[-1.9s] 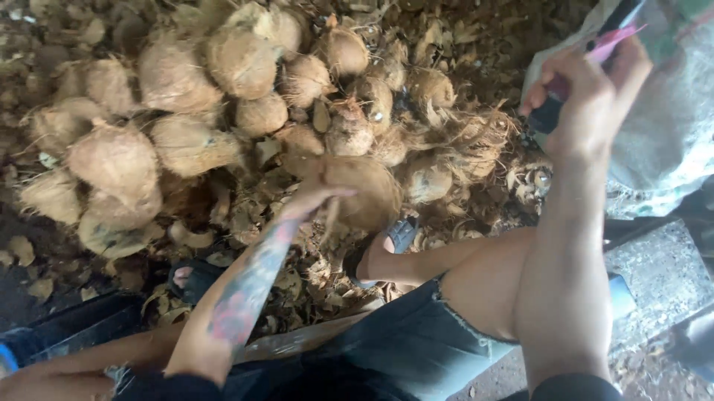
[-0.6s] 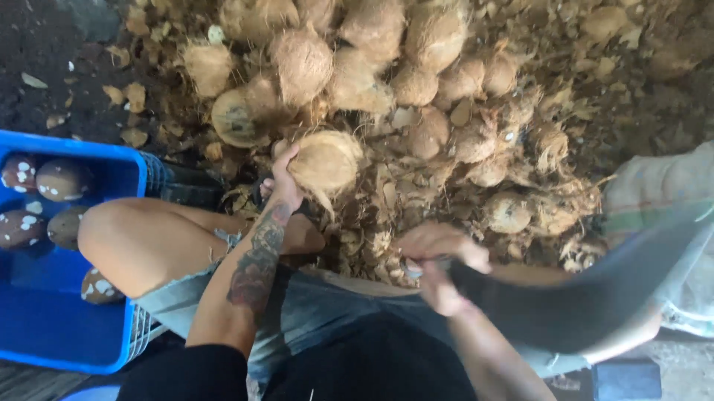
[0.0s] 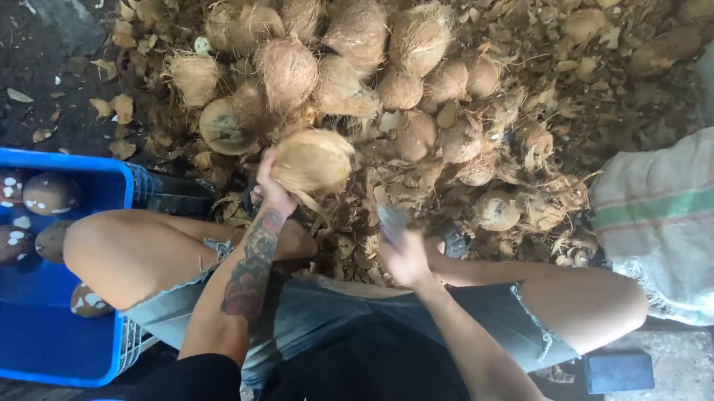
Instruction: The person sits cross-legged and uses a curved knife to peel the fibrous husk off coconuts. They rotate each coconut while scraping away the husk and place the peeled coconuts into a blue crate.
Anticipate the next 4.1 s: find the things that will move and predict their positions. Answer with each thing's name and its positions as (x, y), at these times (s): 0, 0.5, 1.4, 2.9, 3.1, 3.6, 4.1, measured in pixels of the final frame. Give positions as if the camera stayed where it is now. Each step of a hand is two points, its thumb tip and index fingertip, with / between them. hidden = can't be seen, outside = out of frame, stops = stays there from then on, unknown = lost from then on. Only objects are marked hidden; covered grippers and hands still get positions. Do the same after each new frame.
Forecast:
coconut being peeled: (312, 163) (303, 174) (321, 206) (357, 191) (379, 195) (337, 161) (345, 155)
curved knife: (390, 221) (365, 189) (383, 179) stops
torn clump of coconut husk: hidden hidden hidden (413, 107) (459, 96) (587, 150) (565, 163)
left hand: (270, 147)/(289, 149) (257, 150)/(275, 134) (314, 164)/(333, 173) (348, 179)/(350, 174) (352, 181)/(376, 150) (318, 142)/(347, 128) (337, 126)/(353, 126)
right hand: (370, 249)/(370, 250) (372, 228)/(380, 220) (310, 201)/(320, 179) (480, 40)/(457, 65) (531, 76)/(512, 80) (603, 164)/(612, 161) (551, 147)/(562, 142)

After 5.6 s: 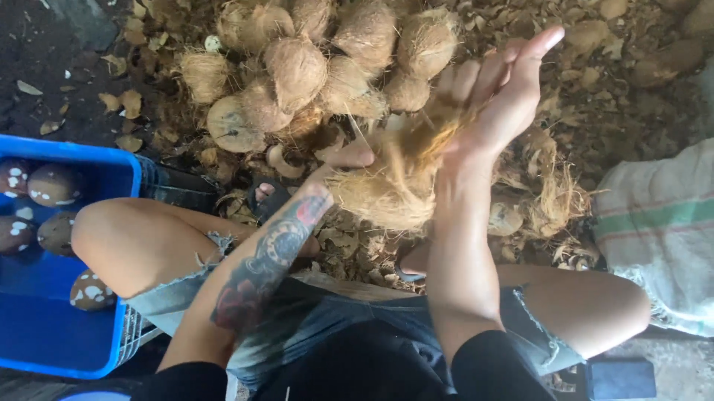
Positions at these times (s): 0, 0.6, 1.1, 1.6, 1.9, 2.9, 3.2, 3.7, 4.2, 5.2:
coconut being peeled: (385, 187) (367, 181) (341, 187) (352, 187) (344, 188) (421, 178) (416, 194) (327, 181) (315, 169) (319, 183)
curved knife: (396, 194) (396, 194) (396, 194) (396, 194) (396, 194) (396, 194) (396, 194) (396, 194) (381, 186) (358, 207)
long piece of coconut husk: (435, 131) (674, 86) (545, 170) (549, 173) (549, 173) (549, 173) hidden hidden hidden hidden
fibrous strip of coconut husk: hidden hidden hidden hidden (387, 152) (487, 112) (560, 144) (547, 166) stops
left hand: (354, 177)/(372, 145) (348, 162)/(375, 145) (319, 153)/(339, 162) (342, 147)/(358, 157) (332, 150)/(355, 160) (410, 176)/(425, 142) (429, 171)/(443, 155) (302, 153)/(325, 154) (297, 137)/(305, 144) (299, 160)/(313, 161)
right hand: (547, 41)/(500, 94) outside (546, 211)/(557, 213) (340, 165)/(346, 143) (329, 149)/(342, 154) (607, 93)/(562, 95) (627, 170)/(599, 162) (590, 199)/(590, 213) (375, 227)/(388, 225) (364, 266)/(365, 269)

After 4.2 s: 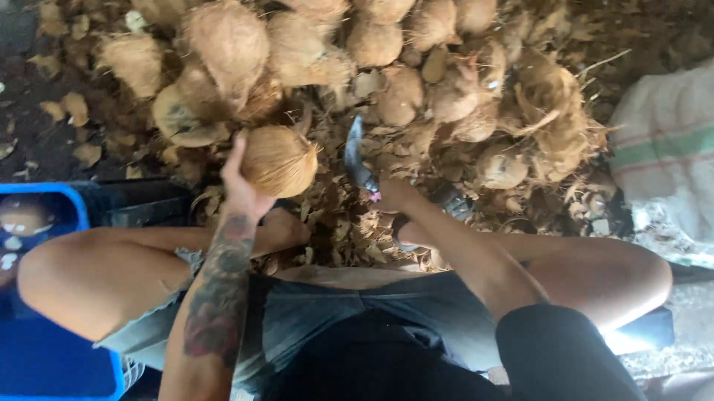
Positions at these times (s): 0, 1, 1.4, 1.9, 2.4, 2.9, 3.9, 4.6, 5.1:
coconut being peeled: (278, 162) (290, 171) (293, 175) (296, 175) (296, 172) (293, 173) (288, 171) (288, 171) (292, 176)
curved knife: (358, 167) (306, 239) (319, 260) (324, 241) (320, 247) (318, 235) (433, 368) (329, 239) (316, 247)
left hand: (243, 132)/(263, 132) (261, 151)/(280, 145) (268, 153)/(288, 148) (270, 154)/(290, 149) (272, 154)/(293, 149) (265, 153)/(292, 148) (252, 154)/(282, 143) (252, 153)/(285, 145) (264, 152)/(292, 150)
right hand: (365, 202)/(381, 195) (349, 262)/(351, 266) (355, 262)/(354, 270) (355, 254)/(355, 260) (357, 264)/(359, 264) (354, 253)/(356, 249) (360, 276)/(367, 287) (358, 254)/(358, 248) (359, 251)/(363, 254)

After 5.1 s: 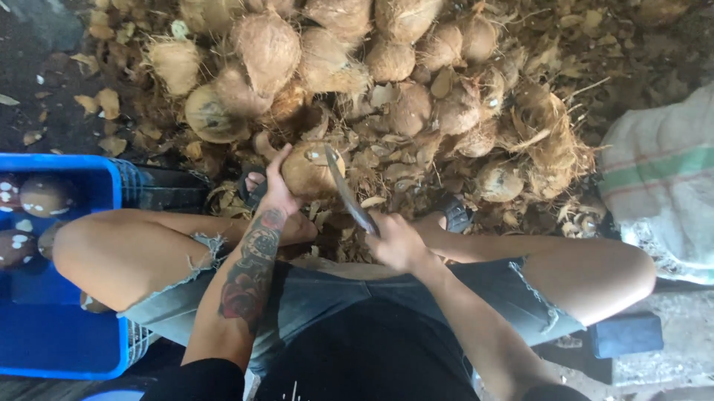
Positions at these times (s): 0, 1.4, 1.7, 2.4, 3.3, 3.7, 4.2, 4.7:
coconut being peeled: (312, 170) (309, 169) (318, 168) (312, 162) (321, 156) (315, 160) (321, 162) (310, 160)
curved knife: (349, 198) (473, 224) (357, 196) (359, 198) (360, 192) (355, 190) (363, 211) (453, 214)
left hand: (291, 144)/(313, 148) (286, 146)/(305, 144) (296, 146)/(312, 145) (284, 142)/(307, 140) (293, 139)/(317, 140) (291, 140)/(316, 143) (305, 141)/(313, 150) (294, 146)/(300, 138)
right hand: (372, 237)/(375, 240) (382, 238)/(376, 249) (370, 244)/(372, 252) (369, 244)/(369, 248) (368, 244)/(369, 247) (367, 230)/(370, 233) (368, 245)/(367, 245) (359, 256)/(366, 254)

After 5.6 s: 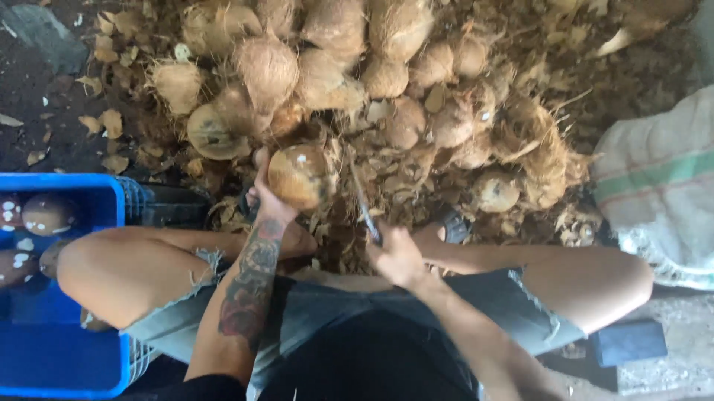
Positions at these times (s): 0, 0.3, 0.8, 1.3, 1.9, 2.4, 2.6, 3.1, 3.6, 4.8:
curved knife: (364, 203) (403, 225) (396, 233) (362, 197) (374, 204) (339, 212) (340, 208) (352, 205) (358, 215) (346, 207)
left hand: (265, 152)/(297, 149) (278, 159)/(300, 162) (289, 160)/(308, 166) (267, 166)/(292, 149) (275, 159)/(302, 155) (282, 162)/(295, 163) (279, 158)/(288, 160) (298, 155)/(309, 155) (294, 158)/(311, 158) (302, 159)/(306, 154)
right hand: (369, 246)/(369, 254) (359, 249)/(361, 249) (363, 248)/(365, 247) (344, 266)/(353, 258) (368, 246)/(369, 253) (357, 259)/(359, 260) (344, 252)/(349, 255) (361, 251)/(364, 252) (371, 245)/(373, 257) (356, 253)/(361, 256)

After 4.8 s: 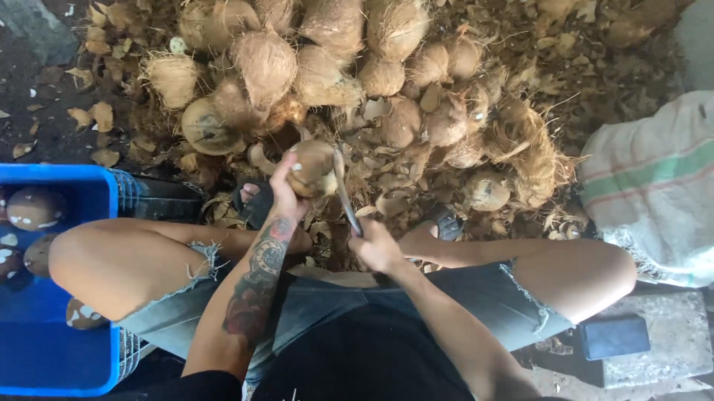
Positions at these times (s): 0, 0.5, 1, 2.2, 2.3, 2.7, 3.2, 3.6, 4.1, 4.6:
coconut being peeled: (314, 168) (317, 168) (318, 171) (298, 167) (303, 168) (303, 177) (310, 173) (312, 174) (321, 179) (305, 170)
curved knife: (346, 200) (389, 211) (449, 256) (362, 271) (344, 200) (408, 187) (360, 198) (357, 204) (361, 199) (377, 188)
left hand: (302, 154)/(305, 149) (294, 149)/(311, 148) (297, 150)/(310, 155) (269, 140)/(295, 143) (275, 145)/(301, 146) (272, 154)/(302, 150) (283, 159)/(303, 155) (291, 153)/(309, 156) (309, 157)/(316, 161) (270, 144)/(290, 141)
right hand: (356, 247)/(361, 249) (374, 251)/(374, 243) (384, 230)/(390, 231) (365, 292)/(363, 256) (362, 252)/(365, 252) (372, 232)/(368, 233) (360, 256)/(363, 259) (361, 238)/(366, 246) (364, 243)/(366, 246) (376, 227)/(377, 242)

